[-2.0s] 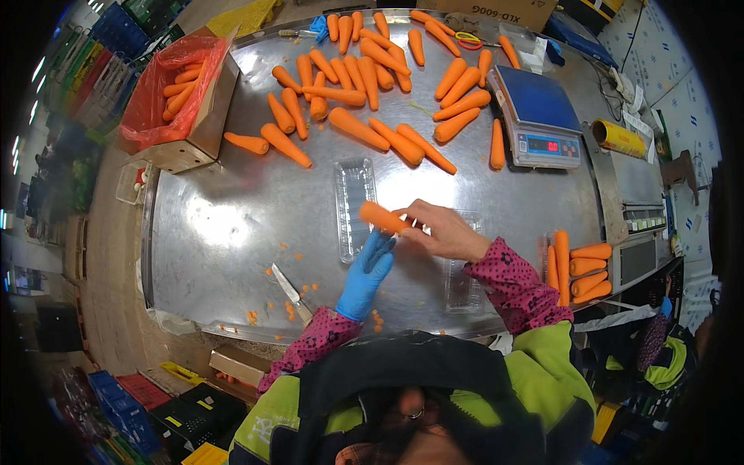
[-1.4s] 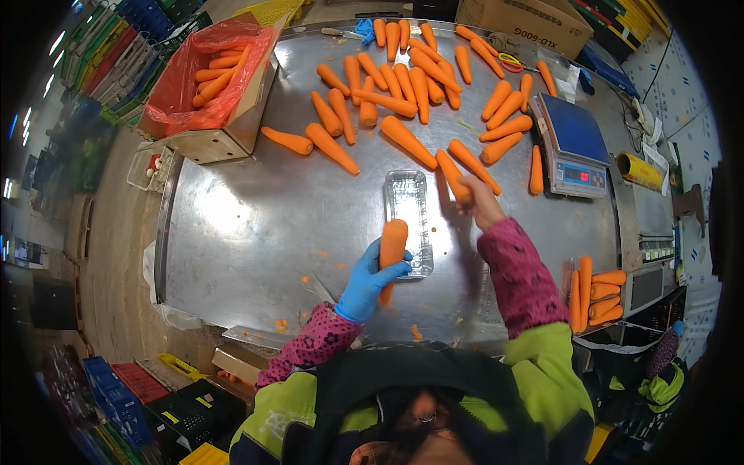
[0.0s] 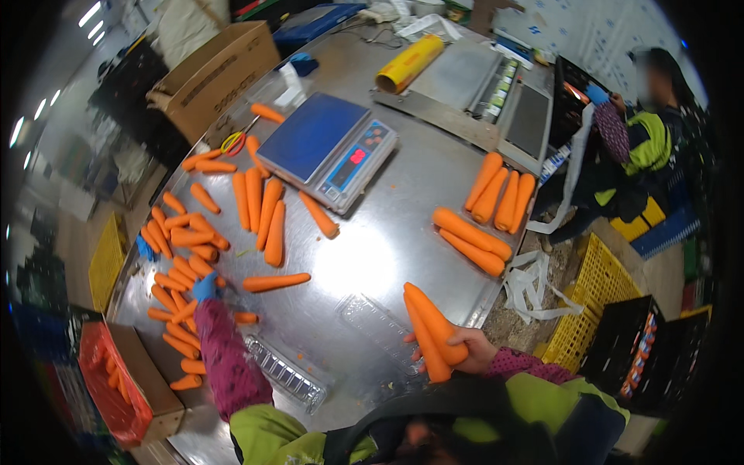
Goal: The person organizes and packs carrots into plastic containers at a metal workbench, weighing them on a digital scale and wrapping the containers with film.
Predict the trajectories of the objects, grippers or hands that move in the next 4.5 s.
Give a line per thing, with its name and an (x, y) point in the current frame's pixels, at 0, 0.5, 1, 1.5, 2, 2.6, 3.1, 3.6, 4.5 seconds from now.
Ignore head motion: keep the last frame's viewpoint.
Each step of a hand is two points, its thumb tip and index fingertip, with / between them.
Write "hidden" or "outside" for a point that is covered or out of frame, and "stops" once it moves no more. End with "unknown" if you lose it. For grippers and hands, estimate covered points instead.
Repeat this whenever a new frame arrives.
orange carrot: (437, 323) (445, 321) (462, 336) (431, 363) (428, 386) (383, 320) (394, 327) stops
orange carrot: (427, 342) (445, 343) (457, 351) (430, 376) (427, 396) (378, 340) (380, 351) (380, 351) (403, 351)
thick orange carrot: (205, 270) (319, 355) (446, 358) (404, 380) (385, 407) (371, 399) (412, 382) (372, 321) (390, 323)
clear plastic tray: (379, 335) (379, 335) (379, 335) (379, 335) (379, 335) (379, 335) (379, 335) (379, 335) (396, 333)
left hand: (212, 273)/(200, 272) (334, 363)/(317, 324) (434, 348)/(459, 323) (412, 374)/(398, 345) (390, 402)/(378, 378) (372, 399)/(364, 375) (381, 357)/(399, 353) (399, 358)/(388, 338) (362, 316)/(350, 296)
right hand: (451, 340)/(417, 324) (455, 333)/(416, 321) (461, 349)/(429, 343) (435, 384)/(402, 347) (435, 407)/(405, 370) (394, 351)/(383, 322) (434, 360)/(415, 351) (386, 335)/(379, 309) (431, 351)/(428, 323)

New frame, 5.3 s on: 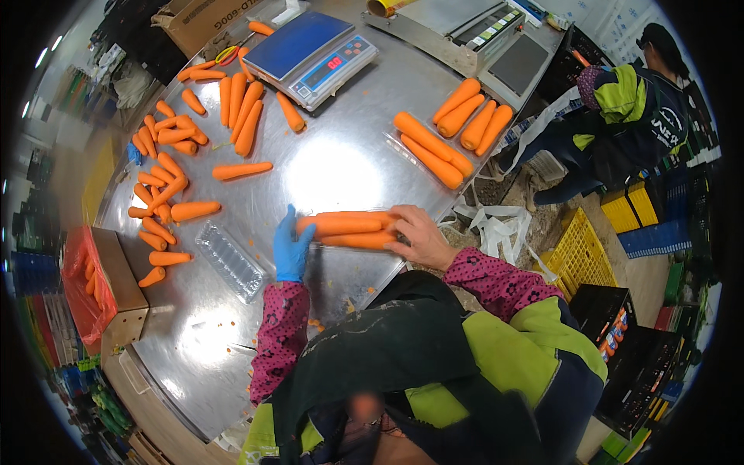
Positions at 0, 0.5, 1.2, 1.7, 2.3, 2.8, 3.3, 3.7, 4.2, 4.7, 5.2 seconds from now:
orange carrot: (355, 217) (367, 209) (408, 178) (408, 178) (408, 178) hidden hidden hidden hidden hidden hidden
orange carrot: (356, 239) (371, 224) (403, 190) stops
thick orange carrot: (345, 226) (362, 204) (397, 170) stops
clear plastic tray: (351, 232) (367, 217) (402, 179) stops
stack of clear plastic trays: (231, 262) (231, 262) (231, 262) (237, 264) (260, 268) (270, 270) (276, 268) (275, 269) (265, 273) stops
left hand: (311, 227)/(290, 207) (344, 232)/(324, 211) (270, 306)/(252, 295) (269, 324)/(251, 313) (291, 300)/(262, 281) (303, 301)/(268, 289) (252, 291)/(233, 271) (274, 272)/(254, 249) (269, 296)/(240, 276) (283, 286)/(254, 281) (289, 282)/(256, 281)
right hand: (391, 247)/(391, 227) (387, 240)/(377, 200) (345, 248)/(330, 231) (280, 291)/(275, 290) outside (327, 287)/(321, 288) (328, 281)/(326, 282) (324, 292)/(324, 292) (333, 247)/(326, 241) (246, 100)/(231, 104) (244, 110)/(228, 114)

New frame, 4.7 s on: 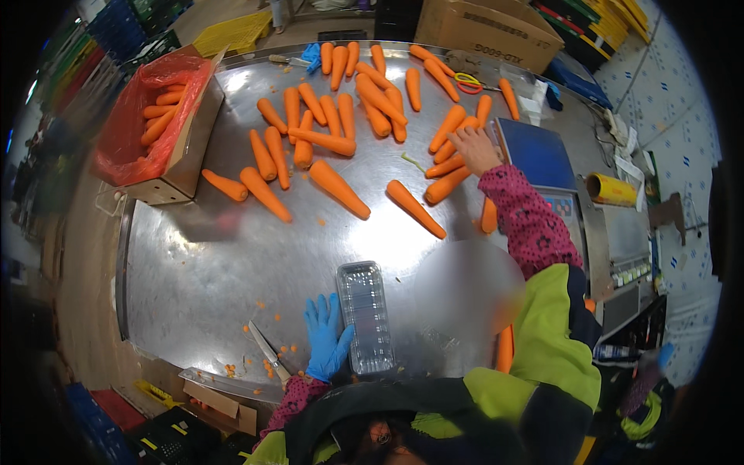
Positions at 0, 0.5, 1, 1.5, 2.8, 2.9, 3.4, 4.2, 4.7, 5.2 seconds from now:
orange carrot: (446, 128) (444, 132) (474, 262) (489, 362) (453, 318) (453, 316) (459, 311) (464, 320) stops
orange carrot: (456, 139) (452, 146) (504, 263) (513, 370) (466, 325) (467, 323) (473, 320) (478, 329) stops
orange carrot: (446, 185) (446, 185) (446, 185) (446, 185) (446, 185) (446, 185) (446, 185) (446, 185) (451, 187) (398, 359)
slender orange carrot: (415, 209) (415, 209) (415, 209) (415, 209) (415, 209) (415, 209) (415, 209) (400, 208) (383, 216) (383, 216)
left hand: (354, 328)/(330, 298) (362, 330)/(331, 298) (359, 322)/(329, 291) (350, 318)/(323, 285) (436, 338)/(433, 306) (438, 340)/(435, 307) (444, 339)/(444, 303) (329, 375)/(317, 357) (329, 375)/(326, 358) (392, 366)/(391, 338)
right hand: (465, 148)/(451, 135) (448, 148)/(436, 136) (515, 242)/(477, 196) (531, 343)/(508, 310) (457, 337)/(471, 311) (461, 337)/(473, 312) (454, 353)/(469, 333) (422, 210)/(420, 194) (454, 196)/(456, 181) (425, 344)/(434, 320)

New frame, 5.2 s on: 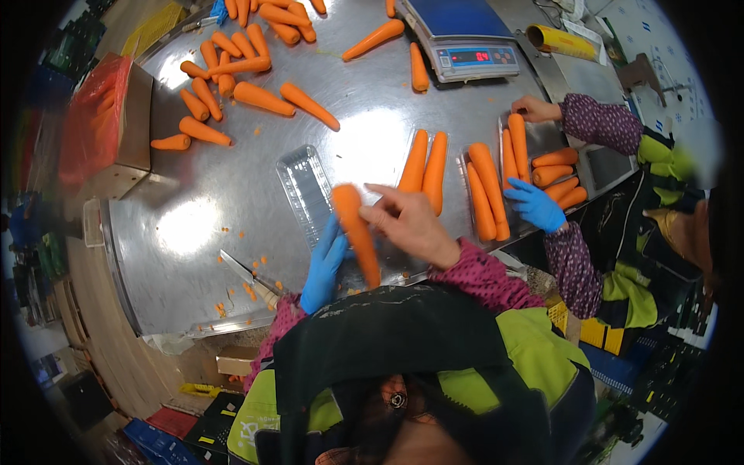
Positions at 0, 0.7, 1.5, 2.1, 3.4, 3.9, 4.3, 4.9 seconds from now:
orange carrot: (480, 203) (480, 203) (480, 203) (480, 203) (480, 203) (485, 217) (500, 203) hidden
thick orange carrot: (488, 186) (488, 186) (488, 186) (488, 186) (488, 186) (485, 187) (501, 174) hidden
clear plastic tray: (486, 196) (486, 196) (486, 196) (486, 196) (486, 196) (485, 200) (502, 184) hidden
orange carrot: (414, 163) (417, 164) (416, 163) (399, 156) (452, 13) (452, 13) (452, 13) (446, 10)
orange carrot: (435, 172) (433, 171) (472, 127) (473, 11) (486, 15) stops
orange carrot: (357, 232) (364, 175) stops
left hand: (350, 240)/(345, 213) (411, 192)/(412, 162) (418, 197)/(406, 159) (405, 192)/(386, 156) (345, 227)/(330, 202) (377, 226)/(366, 196) (361, 233)/(348, 206) (316, 253)/(292, 232)
right hand: (374, 203)/(380, 180) (421, 200)/(441, 170) (483, 135)/(461, 136) (472, 28)/(481, 19) (450, 69)/(451, 46) (465, 200)/(467, 164) (483, 182)/(484, 152) (424, 16)/outside

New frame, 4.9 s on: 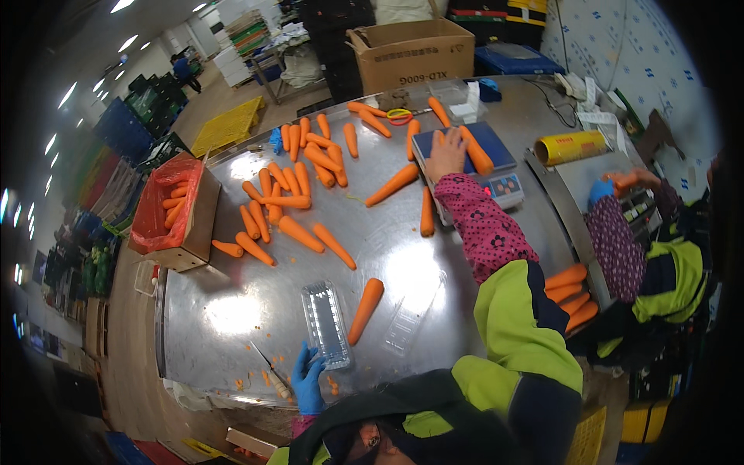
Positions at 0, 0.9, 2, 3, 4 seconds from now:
clear plastic tray: (413, 316) (413, 316) (413, 316) hidden (408, 302)
orange carrot: (448, 151) (456, 171) (421, 323) (386, 329) (400, 298)
orange carrot: (475, 151) (465, 166) (430, 330) (399, 342) (415, 300)
left hand: (320, 363)/(306, 344) (334, 356)/(323, 338) (329, 364)/(329, 340) (376, 352)/(395, 346) (391, 328)/(389, 305)
right hand: (429, 160)/(439, 131) (453, 181)/(471, 151) (446, 314)/(423, 306) (407, 340)/(391, 321) (393, 317)/(421, 295)

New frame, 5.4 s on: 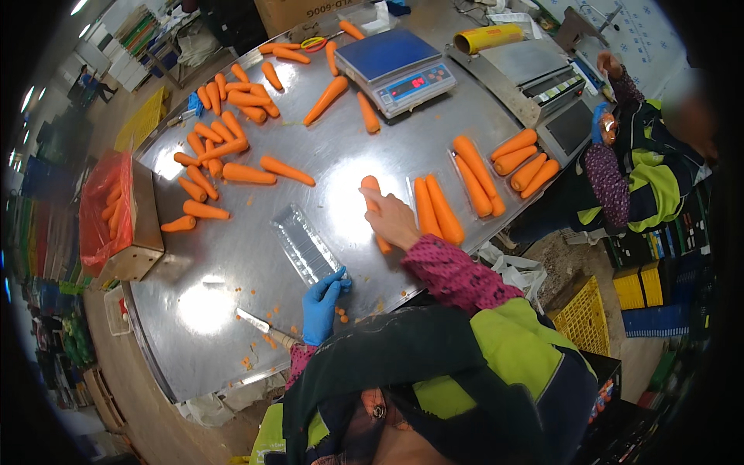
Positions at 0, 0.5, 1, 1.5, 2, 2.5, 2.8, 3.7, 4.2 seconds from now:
clear plastic tray: (436, 212) (431, 220) (426, 219) (431, 218) (427, 217) (431, 218) (454, 200) stops
orange carrot: (425, 209) hidden hidden hidden (426, 229) (424, 221) (447, 203) (454, 205) (454, 205)
orange carrot: (375, 213) (429, 206) (432, 207) (434, 206) (425, 203) (429, 207) (454, 187) stops
left hand: (338, 283)/(342, 270) (410, 234)/(413, 218) (405, 201)/(402, 179) (413, 197)/(411, 165) (409, 202)/(399, 171) (408, 230)/(399, 196) (356, 266)/(344, 237) (318, 280)/(293, 260) (337, 273)/(305, 252)
right hand: (371, 213)/(365, 189) (424, 212)/(434, 183) (422, 213)/(429, 185) (426, 212)/(429, 185) (419, 214)/(417, 185) (422, 219)/(425, 184) (445, 198)/(448, 164) (380, 283)/(364, 256) (361, 279)/(355, 279)

